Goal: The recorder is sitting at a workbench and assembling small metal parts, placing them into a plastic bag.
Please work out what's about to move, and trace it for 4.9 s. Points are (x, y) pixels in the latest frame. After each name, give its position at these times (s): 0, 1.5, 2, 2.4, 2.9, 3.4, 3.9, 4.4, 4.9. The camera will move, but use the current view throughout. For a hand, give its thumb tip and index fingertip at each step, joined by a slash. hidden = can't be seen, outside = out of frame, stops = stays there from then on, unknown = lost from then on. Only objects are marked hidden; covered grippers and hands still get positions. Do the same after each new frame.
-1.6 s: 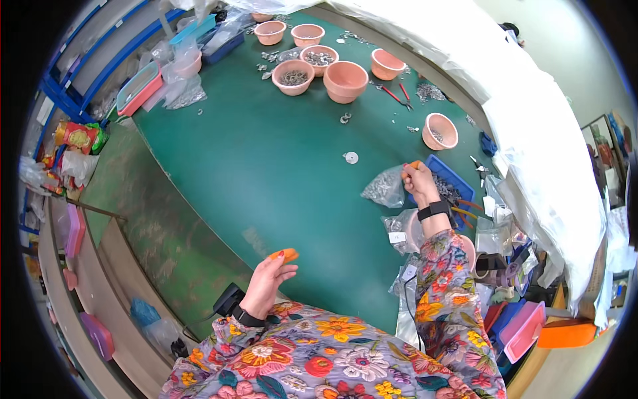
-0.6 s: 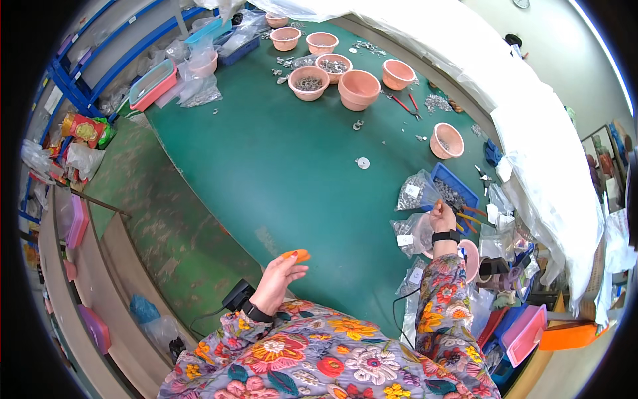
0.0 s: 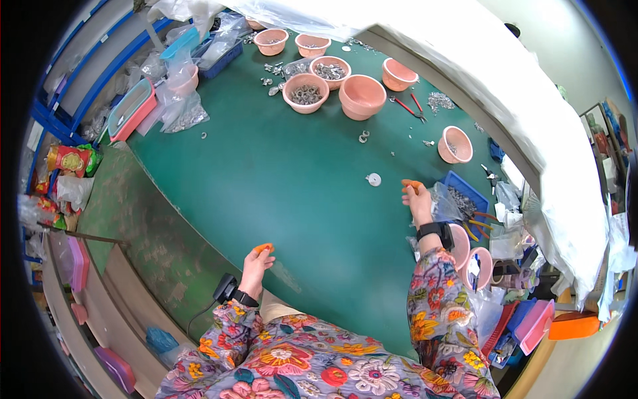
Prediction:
pink basket of metal rings: (305, 93) (305, 93) (305, 93) (306, 93) (310, 106) (318, 161) stops
small metal rings: (364, 136) (364, 136) (356, 146) hidden hidden hidden hidden hidden hidden
right hand: (409, 184)/(405, 181) (442, 174)/(445, 167) (360, 154)/(361, 145) (318, 103)/(322, 93) (314, 129)/(312, 123) (316, 195)/(318, 179) (300, 262)/(298, 241) (256, 235)/(255, 214) (253, 247)/(264, 232)

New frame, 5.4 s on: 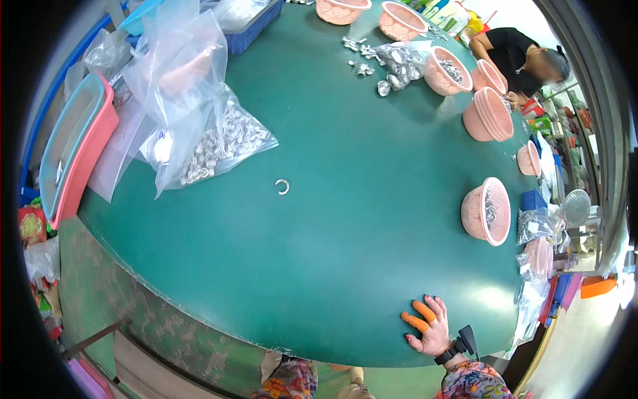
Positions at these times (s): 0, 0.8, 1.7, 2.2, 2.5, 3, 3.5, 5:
small round silver disc: (505, 212) (505, 212) (505, 212) (493, 204) (500, 208) (509, 214) stops
handful of oval silver metal pieces: (388, 86) (388, 86) (388, 86) (388, 86) (388, 86) (388, 86) (388, 86) (413, 274)
left hand: (308, 331)/(308, 329) (312, 335)/(305, 331) (293, 338)/(284, 327) (322, 304)/(313, 278) (321, 300)/(311, 276) (332, 295)/(321, 275) (289, 290)/(265, 271) (423, 295)/(430, 280)
right hand: (405, 335)/(404, 317) (391, 335)/(390, 314) (398, 330)/(404, 309) (493, 210)/(499, 200) (499, 212)/(506, 206) (498, 218)/(503, 212) (416, 126)/(426, 104) (443, 279)/(443, 259)

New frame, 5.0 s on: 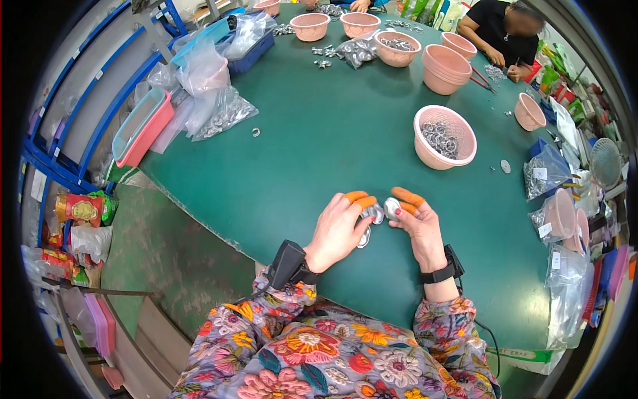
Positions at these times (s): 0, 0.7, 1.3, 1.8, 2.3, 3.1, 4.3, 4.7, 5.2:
handful of oval silver metal pieces: (377, 214) (378, 212) (369, 217) (372, 222) (373, 216) (331, 231) (369, 230) (350, 242) (350, 235)
left hand: (368, 219)/(372, 201) (368, 213)/(382, 205) (348, 204)/(371, 206) (343, 203)/(346, 204) (360, 202)/(357, 200) (330, 205)/(341, 212) (359, 229)/(362, 229) (332, 209)/(363, 216) (327, 207)/(361, 210)
right hand: (397, 210)/(399, 192) (390, 215)/(394, 190) (388, 223)/(385, 207) (384, 221)/(386, 203) (400, 210)/(388, 200) (370, 238)/(371, 215) (382, 228)/(375, 218) (378, 233)/(377, 220) (366, 243)/(372, 213)

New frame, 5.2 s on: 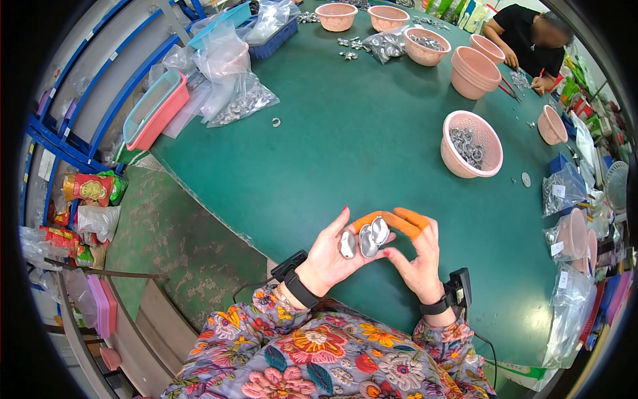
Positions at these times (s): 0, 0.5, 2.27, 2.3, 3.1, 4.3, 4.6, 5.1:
handful of oval silver metal pieces: (367, 238) (364, 238) (341, 292) (346, 288) (356, 101) (289, 180) (267, 209) (267, 209)
left hand: (347, 208)/(382, 214) (347, 209)/(380, 215) (349, 255)/(359, 250) (351, 252)/(361, 246) (363, 109)/(358, 98) (316, 205)/(312, 194) (312, 213)/(308, 198) (307, 218)/(304, 197)
right hand: (385, 250)/(394, 220) (386, 241)/(387, 222) (402, 222)/(398, 216) (400, 222)/(397, 216) (390, 230)/(388, 222) (425, 174)/(422, 167) (369, 138)/(370, 117) (354, 150)/(358, 128)

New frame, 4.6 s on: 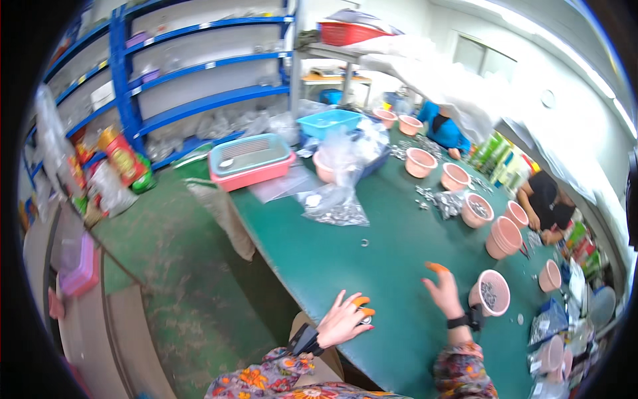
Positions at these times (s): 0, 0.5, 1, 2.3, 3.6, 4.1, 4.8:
clear bag of oval silver pieces: (449, 203) (449, 203) (449, 203) (449, 228) (414, 294) (419, 295) (418, 300)
left hand: (369, 326)/(371, 314) (367, 328)/(371, 312) (357, 332)/(357, 303) (343, 308)/(335, 286) (405, 298)/(401, 286) (411, 282)/(411, 274) (417, 278)/(409, 270)
right hand: (426, 283)/(432, 268) (410, 288)/(419, 273) (429, 264)/(432, 256) (459, 222)/(461, 220) (418, 312)/(423, 303) (431, 303)/(425, 286) (432, 309)/(431, 297)

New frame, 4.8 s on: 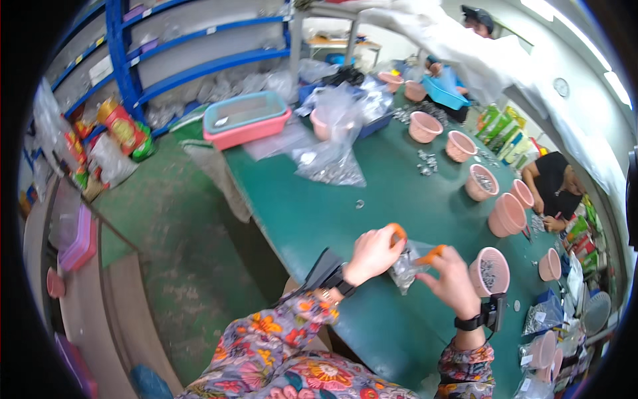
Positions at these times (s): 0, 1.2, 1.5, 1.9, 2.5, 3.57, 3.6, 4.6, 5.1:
handful of oval silver metal pieces: (340, 280) (340, 280) (339, 282) (373, 272) hidden (382, 294) (381, 294) (440, 281) (444, 280)
clear bag of oval silver pieces: (409, 265) (339, 187) stops
left hand: (408, 240)/(401, 232) (325, 285)/(319, 257) (342, 300)/(332, 266) (334, 270)/(337, 261) (357, 255)/(356, 251) (325, 284)/(330, 273) (324, 279)/(329, 269) (435, 268)/(435, 265) (435, 272)/(442, 274)
right hand: (423, 276)/(422, 262) (380, 257)/(376, 247) (352, 282)/(355, 267) (374, 272)/(370, 265) (392, 262)/(377, 261) (391, 280)/(376, 277) (391, 279)/(376, 277) (437, 285)/(435, 282) (454, 283)/(452, 276)

